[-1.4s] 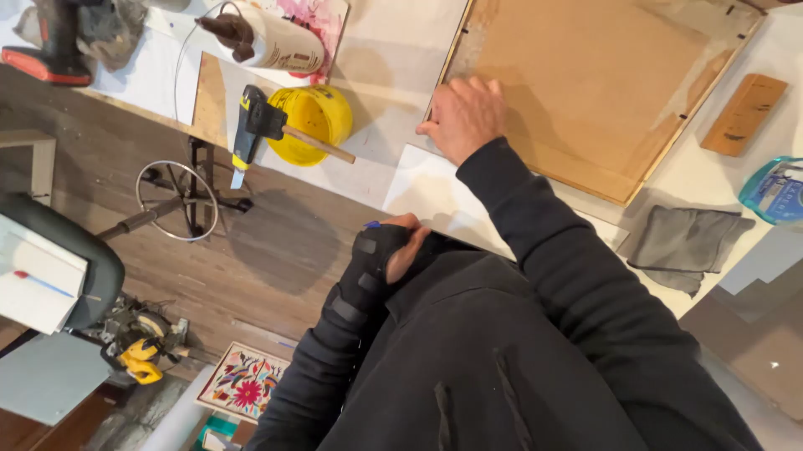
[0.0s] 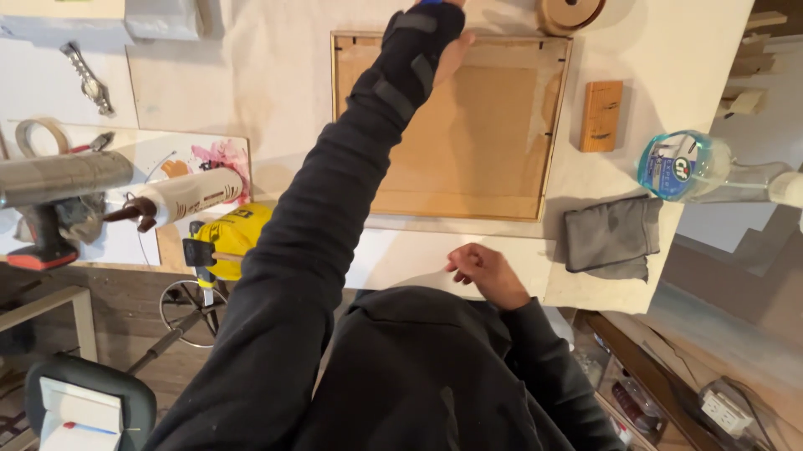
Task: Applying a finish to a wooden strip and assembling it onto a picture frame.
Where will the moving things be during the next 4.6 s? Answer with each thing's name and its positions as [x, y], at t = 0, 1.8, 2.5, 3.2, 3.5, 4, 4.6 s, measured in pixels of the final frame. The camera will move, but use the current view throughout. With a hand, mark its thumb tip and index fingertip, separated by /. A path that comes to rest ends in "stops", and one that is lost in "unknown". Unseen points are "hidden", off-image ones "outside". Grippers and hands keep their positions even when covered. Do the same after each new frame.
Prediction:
wooden picture frame with brown backing: [448, 128] [434, 102] [450, 139] [436, 140] [435, 158] stops
brown paper tape strip: hidden hidden hidden hidden [495, 269] [479, 311] [397, 380]
left hand: [469, 47]/[467, 40] [419, 226]/[404, 208] [430, 240]/[441, 225] [429, 239]/[438, 218] [431, 277]/[428, 256] [420, 309]/[427, 294] [347, 366]/[350, 359]
right hand: [459, 251]/[454, 259] outside [425, 63]/[441, 39] unknown

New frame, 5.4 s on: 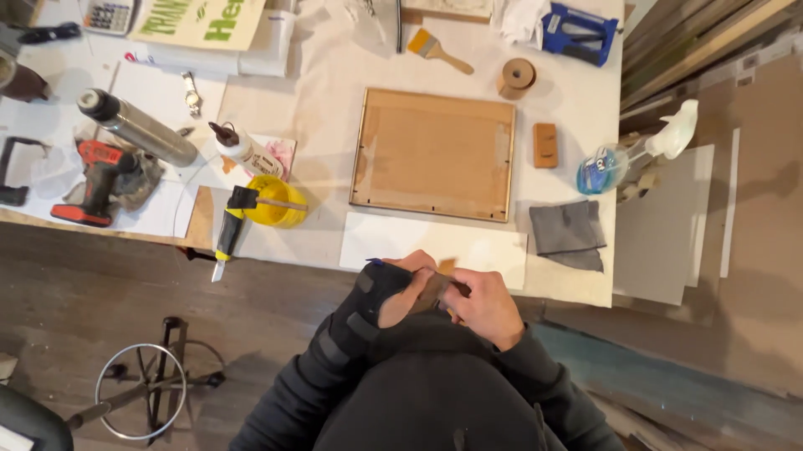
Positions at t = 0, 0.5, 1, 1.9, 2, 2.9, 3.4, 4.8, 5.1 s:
brown paper tape strip: [438, 286] [422, 267] [394, 273] [386, 258] [385, 258] [402, 260] [422, 264] [409, 232] [409, 232]
left hand: [424, 269]/[430, 274] [356, 240]/[362, 242] [300, 247]/[304, 246] [326, 231]/[330, 232] [322, 231]/[326, 232] [313, 238]/[314, 238] [340, 253]/[340, 255] [316, 274]/[313, 291] [256, 272]/[250, 259]
right hand: [446, 291]/[442, 296] [490, 284]/[483, 283] [506, 293]/[505, 288] [446, 287]/[443, 296] [449, 288]/[446, 296] [497, 291]/[491, 303] [514, 278]/[507, 270] [417, 227]/[422, 225] [307, 214]/[321, 203]

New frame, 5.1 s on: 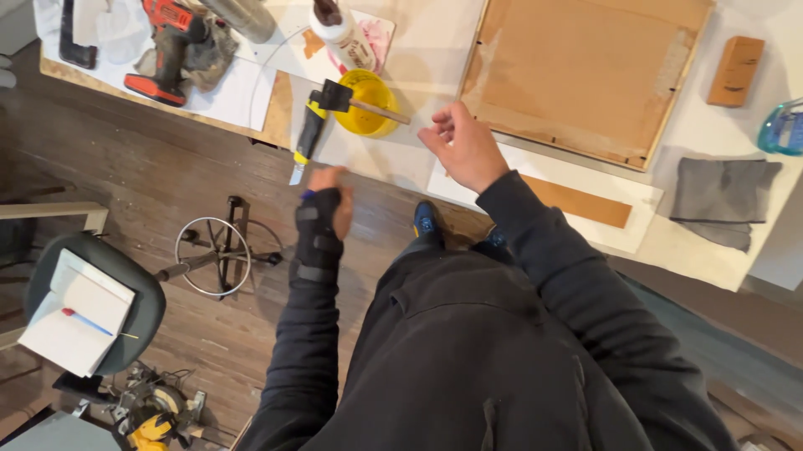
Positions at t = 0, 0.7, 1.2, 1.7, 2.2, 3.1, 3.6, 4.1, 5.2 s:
black foam brush with wooden handle: [360, 105] [365, 102] [357, 114] [513, 128] [497, 164] [679, 222] [526, 166] [670, 212] [532, 181]
yellow and black utility knife: [309, 137] [284, 145] [297, 198] [411, 168] [438, 157] [448, 162] [454, 164] [449, 163] [447, 162]
left hand: [348, 187]/[343, 170] [305, 161]/[284, 138] [307, 205]/[289, 185] [412, 182]/[413, 154] [440, 169]/[440, 146] [450, 175]/[452, 151] [453, 175]/[456, 153] [450, 172]/[453, 151] [447, 173]/[450, 151]
right hand: [422, 134]/[439, 121] [359, 88]/[369, 83] [347, 117]/[354, 105] [535, 116]/[536, 118] [504, 161]/[505, 159] [681, 223]/[684, 219] [539, 167]/[541, 163] [677, 208]/[682, 209] [557, 187]/[560, 181]

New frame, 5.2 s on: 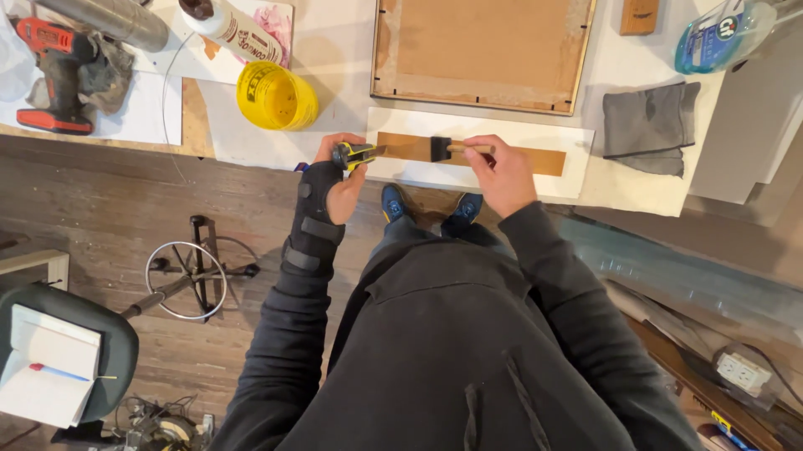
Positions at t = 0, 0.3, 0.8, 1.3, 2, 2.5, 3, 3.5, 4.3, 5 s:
black foam brush with wooden handle: [459, 148] [601, 166] [536, 160] [679, 150] [472, 133] [365, 132] [469, 140] [355, 141] [430, 141] [439, 147]
yellow and black utility knife: [356, 154] [356, 154] [353, 152] [333, 165] [520, 177] [525, 176] stops
left hand: [360, 165]/[356, 143] [358, 164]/[353, 142] [358, 163]/[350, 141] [343, 181]/[319, 155] [541, 221]/[548, 215] [551, 210]/[559, 204] [551, 211]/[560, 201] [547, 213]/[555, 205] [550, 206]/[557, 194] [550, 209]/[560, 198]
right hand: [481, 152]/[484, 145] [609, 163]/[611, 161] [552, 165]/[552, 161] [703, 162]/[709, 155] [454, 142]/[469, 124] [353, 145]/[359, 124] [442, 147]/[459, 131] [353, 150]/[365, 133] [402, 148]/[421, 130] [410, 151]/[422, 135]

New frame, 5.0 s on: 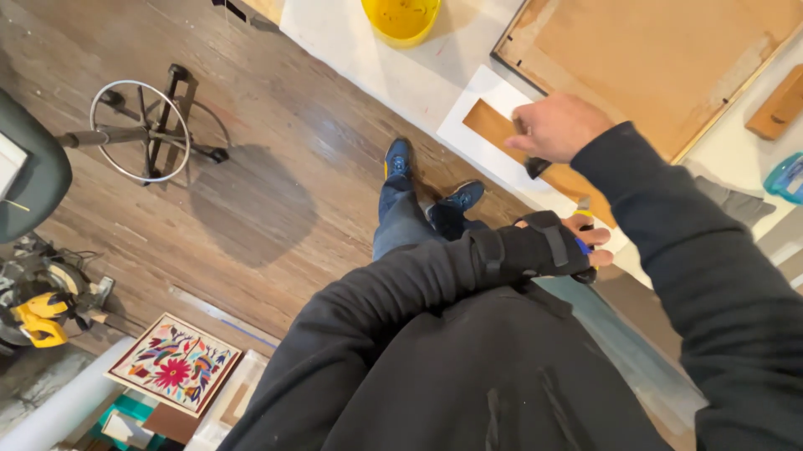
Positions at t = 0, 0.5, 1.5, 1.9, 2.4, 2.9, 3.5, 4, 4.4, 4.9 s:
black foam brush with wooden handle: [529, 150] [537, 149] [459, 70] [694, 169] [582, 172] [593, 198] [617, 216] [439, 38] [400, 15] [413, 30]
yellow and black utility knife: [583, 219] [579, 217] [536, 179] [508, 155] [502, 143] [501, 145] [393, 111] [284, 52] [292, 50] [297, 56]
left hand: [585, 265]/[601, 262] [584, 266]/[600, 261] [572, 257]/[587, 254] [508, 179]/[519, 146] [487, 157]/[500, 127] [486, 155]/[497, 128] [377, 117]/[364, 90] [257, 72]/[252, 58] [259, 73]/[265, 58] [277, 85]/[291, 82]
right hand: [501, 137]/[520, 127] [503, 131]/[525, 121] [465, 73]/[470, 66] [735, 181]/[727, 187] [607, 182]/[606, 180] [626, 211]/[624, 211] [629, 242]/[638, 239] [424, 37]/[442, 29] [384, 16]/[397, 3] [458, 63]/[471, 48]

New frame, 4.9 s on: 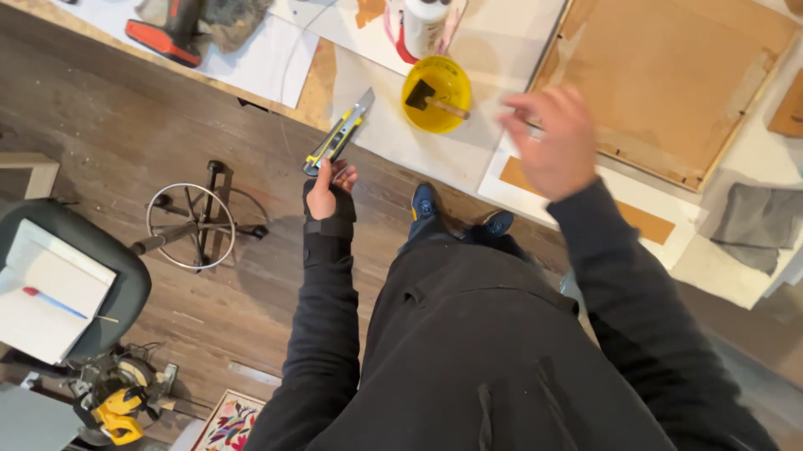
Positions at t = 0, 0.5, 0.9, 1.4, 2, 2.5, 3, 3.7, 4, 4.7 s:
brown paper tape strip: [615, 212] [615, 212] [615, 212] [615, 212] [629, 202] [674, 185] [661, 169] [681, 143] [673, 149] [643, 157]
yellow and black utility knife: [338, 134] [362, 126] stops
left hand: [321, 161]/[331, 155] [411, 187]/[409, 184] [509, 167]/[520, 160] [516, 165]/[510, 154] [527, 172]/[530, 170] [655, 158]/[662, 150] [555, 114]/[546, 113] [576, 89]/[557, 91] [572, 97]/[553, 99] [549, 118]/[538, 119]
right hand: [502, 122]/[512, 108] [693, 264]/[694, 260] [685, 255]/[686, 254] [663, 259]/[663, 256] [650, 260]/[652, 257] [650, 236]/[672, 226] [706, 218]/[716, 218] [736, 199]/[741, 204] [732, 200]/[734, 206] [702, 204]/[708, 209]

